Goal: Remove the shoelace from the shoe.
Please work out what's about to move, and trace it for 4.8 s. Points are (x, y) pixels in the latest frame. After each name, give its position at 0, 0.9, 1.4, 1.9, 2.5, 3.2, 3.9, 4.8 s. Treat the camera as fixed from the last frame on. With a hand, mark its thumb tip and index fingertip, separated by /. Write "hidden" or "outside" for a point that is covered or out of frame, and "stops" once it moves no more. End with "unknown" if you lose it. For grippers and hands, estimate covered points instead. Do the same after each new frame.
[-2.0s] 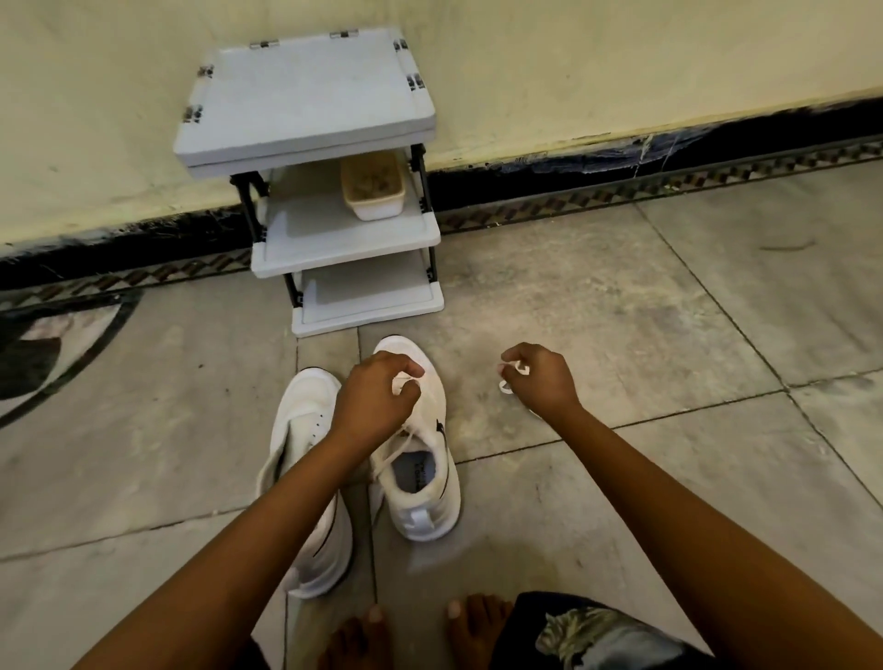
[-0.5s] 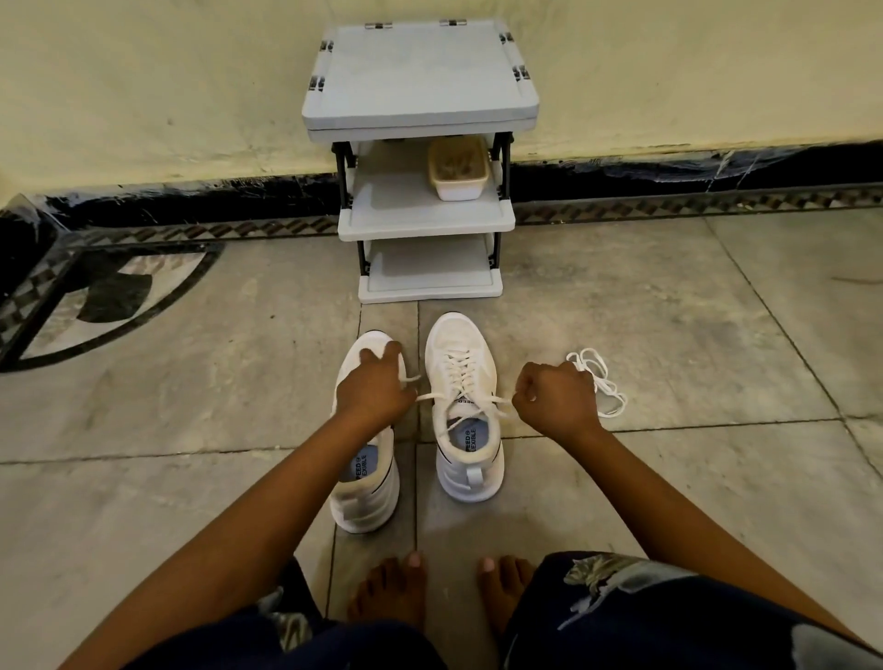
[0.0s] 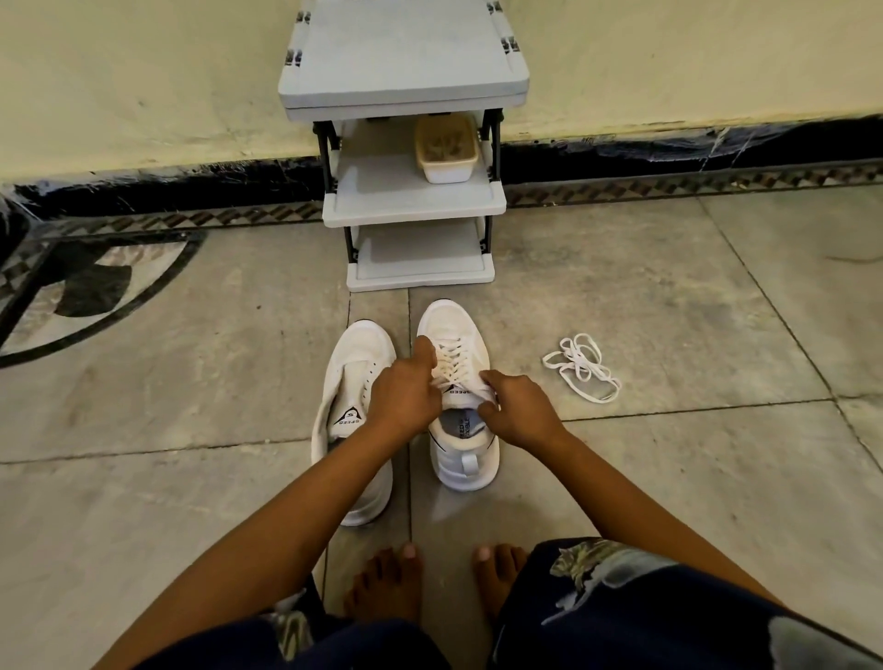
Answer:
left hand: (429, 383)/(429, 357) (470, 398)/(470, 396) (429, 421)/(430, 409) (450, 390)/(454, 373) (445, 395)/(451, 378) (451, 395)/(457, 376) (447, 407)/(447, 404) (434, 404)/(423, 384)
right hand: (478, 402)/(481, 375) (475, 401)/(473, 361) (463, 400)/(468, 362) stops

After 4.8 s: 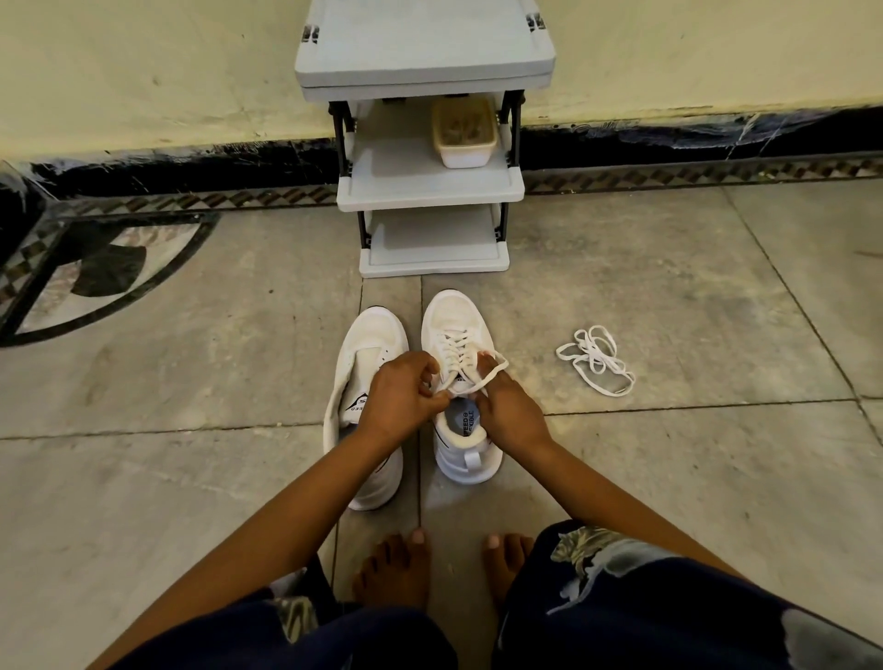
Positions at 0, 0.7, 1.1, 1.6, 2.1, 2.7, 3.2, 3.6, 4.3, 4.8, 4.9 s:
white shoelace: (462, 359) (463, 357) (457, 352) (456, 353) (454, 351) (453, 353) (452, 353) (444, 352) (448, 350) (455, 353) (455, 354)
left hand: (446, 393)/(436, 373) (453, 388)/(450, 377) (441, 321)/(442, 302) (436, 371)/(432, 374) (442, 387)/(433, 382) (441, 384)/(428, 384) (441, 381)/(429, 382) (444, 387)/(432, 384) (443, 387)/(430, 384) (449, 376)/(433, 375) (445, 380)/(431, 375)
right hand: (475, 389)/(477, 349) (477, 389)/(479, 350) (474, 389)/(479, 349) (482, 383)/(483, 351) (472, 401)/(466, 387) (467, 384)/(466, 376) (467, 395)/(457, 372) (436, 326)/(435, 331) (453, 363)/(455, 364) (466, 388)/(464, 379) (467, 377)/(467, 375)

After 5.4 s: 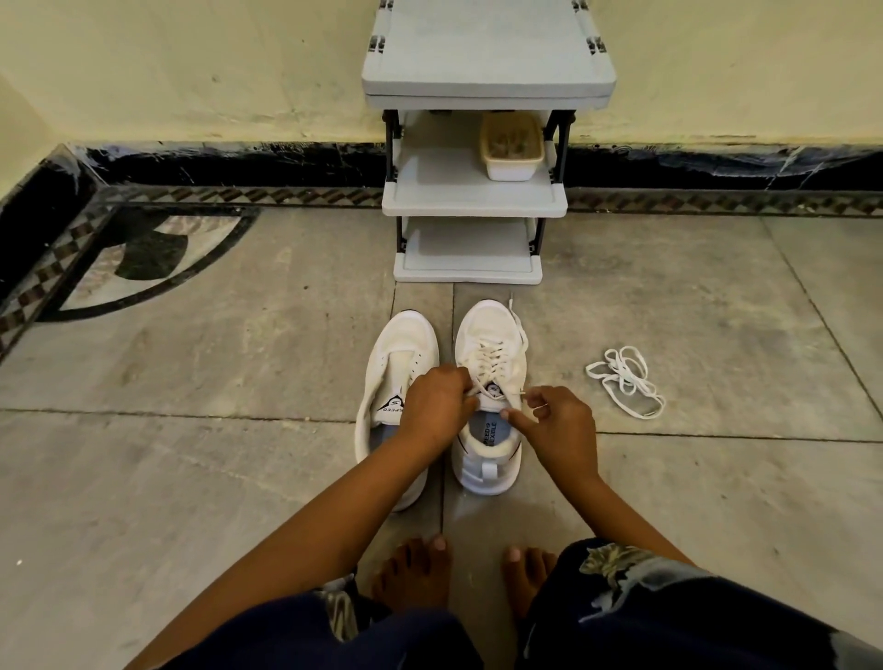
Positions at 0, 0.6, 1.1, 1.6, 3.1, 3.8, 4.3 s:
left hand: (476, 393)/(461, 388) (475, 392)/(461, 389) (483, 389)/(465, 384) (478, 395)/(463, 392) (476, 390)/(486, 371) (505, 371)/(511, 377) (487, 378)/(484, 368)
right hand: (503, 408)/(523, 391) (511, 407)/(518, 380) (513, 418)/(512, 393) (501, 392)/(500, 389) (497, 405)/(507, 364) stops

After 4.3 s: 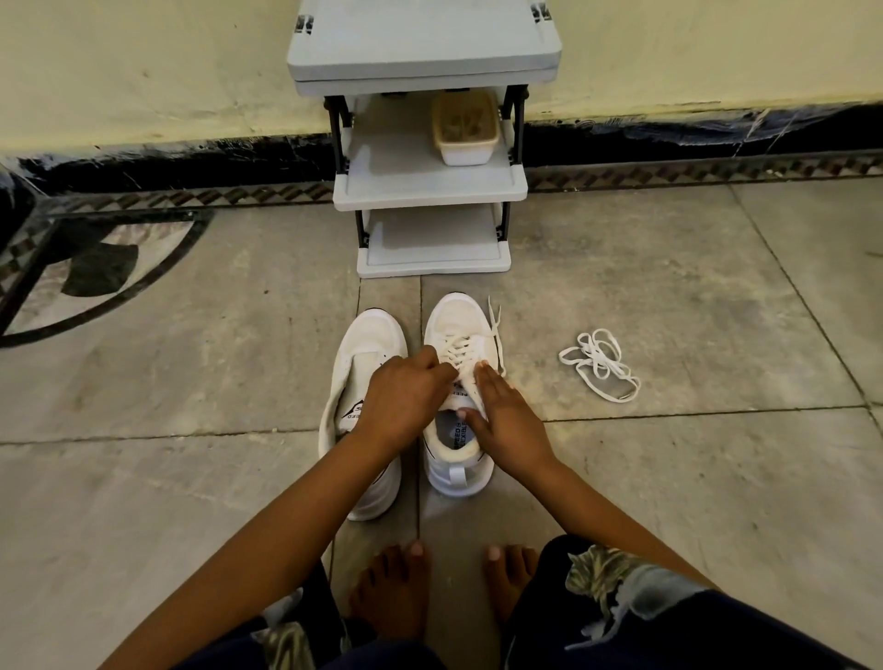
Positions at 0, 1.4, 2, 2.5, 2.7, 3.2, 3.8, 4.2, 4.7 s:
left hand: (452, 375)/(451, 364) (452, 377)/(451, 369) (453, 375)/(453, 367) (451, 379)/(457, 346) (444, 383)/(438, 345) (440, 386)/(438, 350) (445, 383)/(437, 368) (449, 398)/(452, 370) (459, 306)/(458, 299)

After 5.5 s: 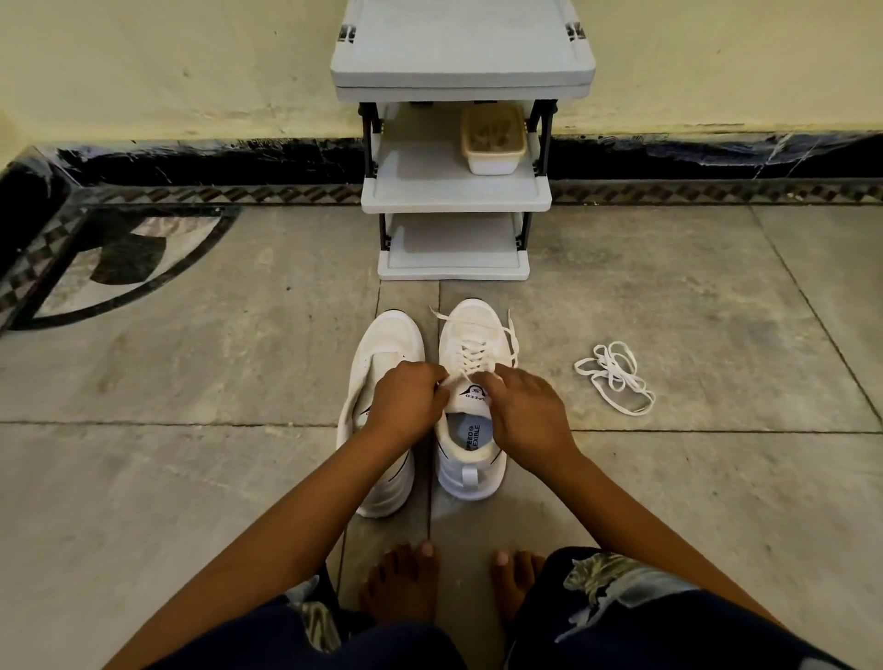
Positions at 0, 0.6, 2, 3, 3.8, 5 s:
right hand: (492, 403)/(476, 371) (472, 393)/(464, 369) (471, 396)/(467, 375) (461, 375)/(468, 371) (489, 394)/(493, 379) (466, 403)/(482, 339)

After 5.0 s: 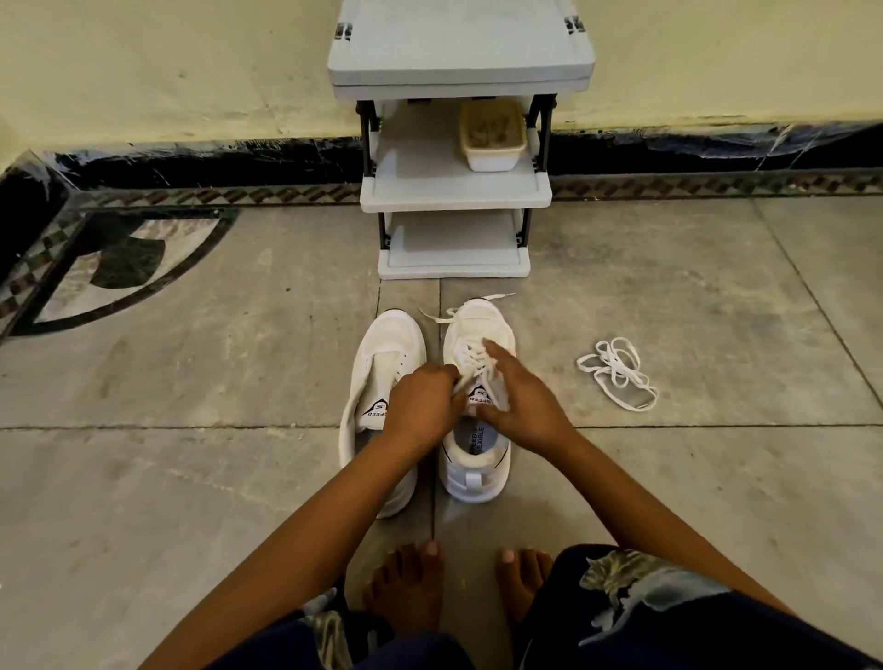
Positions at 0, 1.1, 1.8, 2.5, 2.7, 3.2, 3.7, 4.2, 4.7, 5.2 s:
white shoelace: (476, 359) (480, 355) (477, 350) (476, 350) (477, 355) (477, 356) (471, 362) (488, 343) (485, 351) (488, 360)
left hand: (464, 388)/(452, 381) (470, 388)/(471, 379) (471, 373)/(470, 367) (473, 373)/(467, 369) (477, 367)/(476, 367) (473, 380)/(471, 370) (472, 379)/(478, 355) (501, 322)/(502, 318) (486, 370)/(481, 370) (468, 378)/(467, 369)
right hand: (469, 402)/(484, 338) (481, 407)/(497, 364) (473, 404)/(489, 362) (474, 404)/(490, 361) (476, 406)/(489, 361) (475, 404)/(491, 365) (476, 406)/(492, 362) (476, 403)/(489, 364) (476, 400)/(490, 365) (474, 403)/(485, 370)

